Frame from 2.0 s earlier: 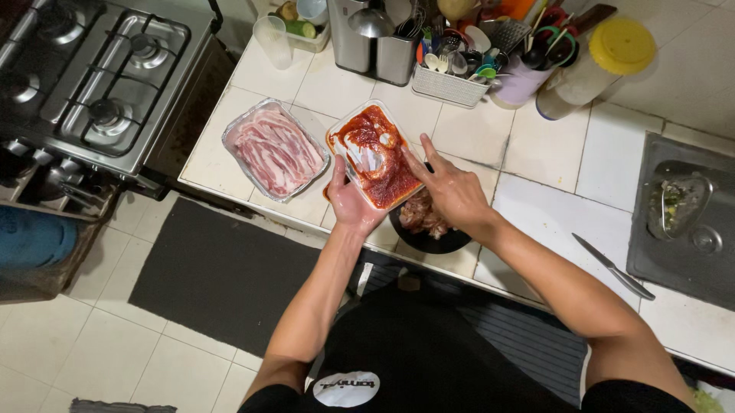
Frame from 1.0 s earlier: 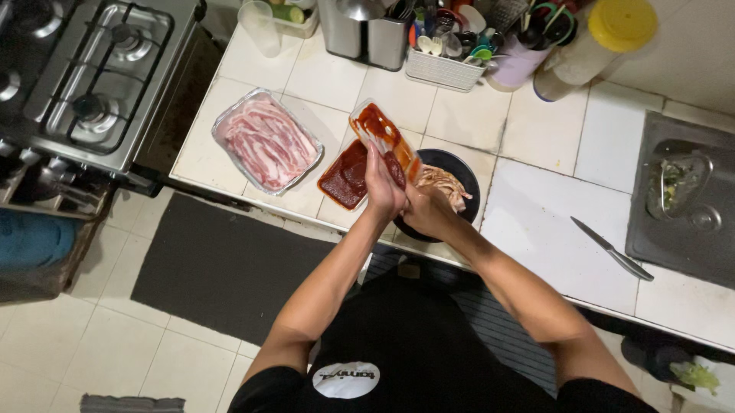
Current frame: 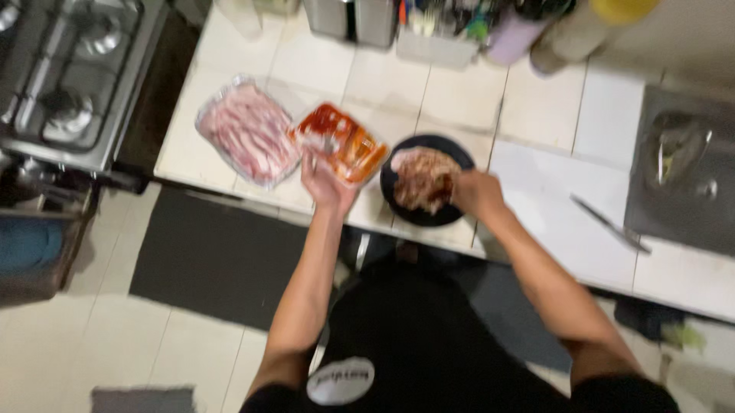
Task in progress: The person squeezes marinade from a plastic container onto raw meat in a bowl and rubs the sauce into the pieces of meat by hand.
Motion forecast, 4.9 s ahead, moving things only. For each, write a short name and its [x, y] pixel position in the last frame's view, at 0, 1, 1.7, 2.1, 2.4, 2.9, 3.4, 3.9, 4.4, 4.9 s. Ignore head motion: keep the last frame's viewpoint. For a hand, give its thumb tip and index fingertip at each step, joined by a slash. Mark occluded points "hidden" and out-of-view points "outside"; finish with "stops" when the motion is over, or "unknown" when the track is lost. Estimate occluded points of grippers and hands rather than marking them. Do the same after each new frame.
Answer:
clear plastic lid smeared with red sauce: [339, 145] [399, 181] [413, 183] [412, 178] [403, 174] [413, 185] [420, 203] [431, 199] [431, 173] [473, 162]
left hand: [303, 149]/[329, 124] [367, 147]/[395, 150] [383, 163]/[408, 161] [383, 160]/[409, 153] [378, 154]/[400, 149] [387, 147]/[422, 149] [408, 156]/[435, 166] [415, 138]/[449, 163] [410, 127]/[435, 134] [464, 126]/[489, 129]
right hand: [456, 187]/[454, 179] [468, 176]/[433, 140] [465, 190]/[426, 153] [457, 195]/[431, 166] [447, 212]/[415, 187] [472, 175]/[440, 143] [464, 192]/[430, 166] [467, 193]/[438, 168] [447, 211]/[432, 186] [486, 185]/[467, 169]

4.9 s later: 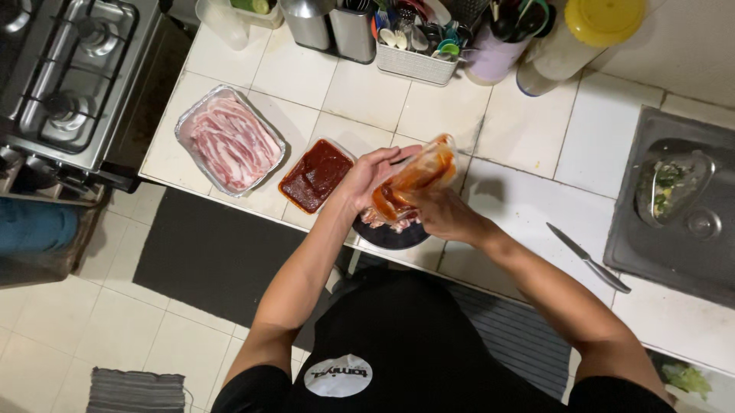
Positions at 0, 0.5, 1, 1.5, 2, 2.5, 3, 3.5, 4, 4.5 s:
clear plastic lid smeared with red sauce: [413, 180] [398, 180] [370, 180] [351, 191] [364, 187] [391, 140] [388, 103] [393, 114] stops
left hand: [395, 145]/[425, 148] [336, 154]/[393, 155] [268, 199]/[344, 165] [269, 202]/[308, 180] [280, 195]/[328, 177] [340, 152]/[372, 132] [371, 108]/[355, 110] [328, 158]/[336, 141] [323, 203]/[328, 193] [268, 203]/[270, 193]
right hand: [418, 207]/[397, 190] [437, 197]/[425, 174] [399, 193]/[386, 156] [372, 222]/[349, 166] [380, 226]/[363, 182] [413, 222]/[387, 186] [418, 209]/[393, 186] [417, 188]/[410, 151] [421, 162]/[407, 133] [366, 182]/[357, 170]

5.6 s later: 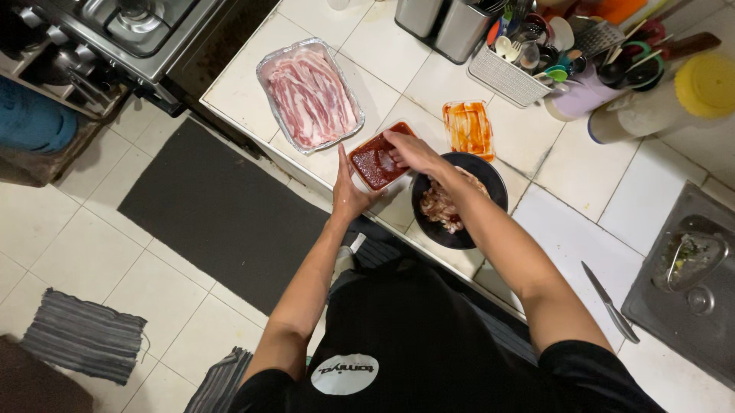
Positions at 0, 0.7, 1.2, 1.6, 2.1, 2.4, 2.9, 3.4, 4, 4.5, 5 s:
clump of raw meat pieces: [449, 202] [449, 202] [449, 202] [449, 202] [449, 202] [449, 202] [470, 183] [480, 198] [504, 205] [498, 207] [489, 208]
left hand: [388, 192]/[336, 143] [389, 192]/[340, 142] [381, 190]/[339, 142] [386, 188]/[340, 144] [385, 191]/[343, 150] [372, 195]/[342, 164] [417, 179]/[418, 161] [473, 203]/[484, 174] [484, 198]/[493, 181] [469, 200]/[471, 186] [487, 205]/[485, 181]
right hand: [388, 130]/[389, 134] [373, 158]/[361, 142] [377, 191]/[368, 144] [377, 189]/[368, 148] [414, 131]/[407, 116] [489, 175]/[471, 163] [478, 204]/[489, 165] [486, 196]/[490, 178] [505, 211]/[514, 182] [506, 198]/[503, 186] [477, 214]/[492, 189]

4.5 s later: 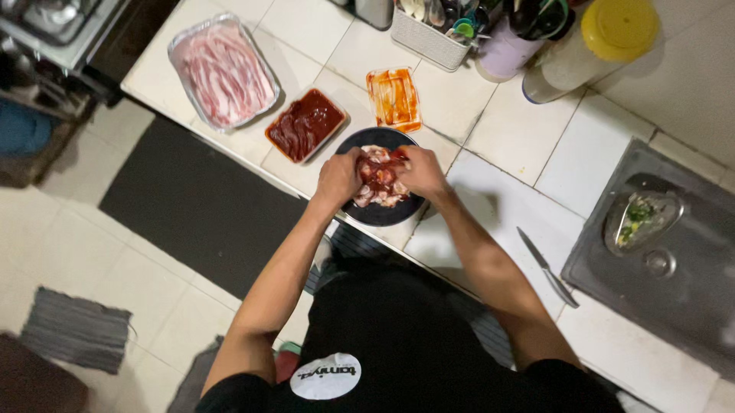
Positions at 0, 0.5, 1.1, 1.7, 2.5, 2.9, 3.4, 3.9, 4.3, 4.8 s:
left hand: [358, 172]/[362, 157] [375, 176]/[373, 152] [364, 160]/[360, 148] [371, 138]/[376, 146] [373, 173]/[369, 148] [361, 196]/[374, 149] [385, 190]/[381, 152] [371, 173]/[375, 158] [389, 171]/[379, 154] [379, 176]/[382, 177]
right hand: [396, 167]/[395, 155] [376, 186]/[393, 160] [395, 167]/[396, 157] [396, 167]/[389, 156] [391, 170]/[403, 164] [392, 175]/[399, 158] [382, 149]/[377, 155] [403, 174]/[392, 167] [396, 173]/[403, 171] [400, 181]/[398, 174]

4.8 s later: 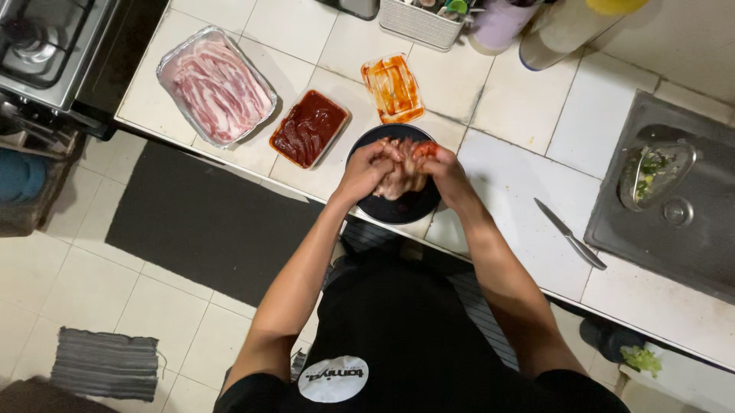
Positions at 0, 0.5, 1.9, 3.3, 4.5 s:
left hand: [394, 160]/[396, 161] [405, 175]/[395, 129] [396, 160]/[387, 137] [378, 141]/[379, 146] [387, 166]/[389, 136]
right hand: [415, 162]/[412, 156] [389, 151]/[390, 141] [403, 154]/[409, 131] [422, 156]/[418, 148] [417, 160]/[424, 150]

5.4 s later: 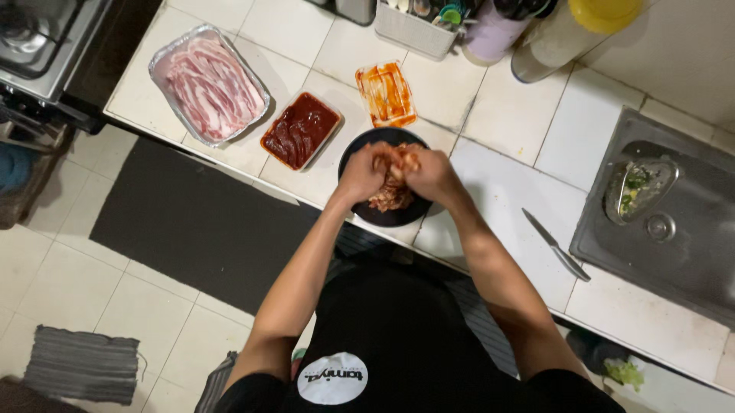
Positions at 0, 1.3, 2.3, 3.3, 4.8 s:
left hand: [380, 166]/[392, 161] [378, 177]/[397, 154] [387, 202]/[383, 146] [384, 185]/[392, 163] [389, 175]/[385, 156]
right hand: [399, 167]/[401, 159] [422, 177]/[419, 167] [402, 173]/[404, 153] stops

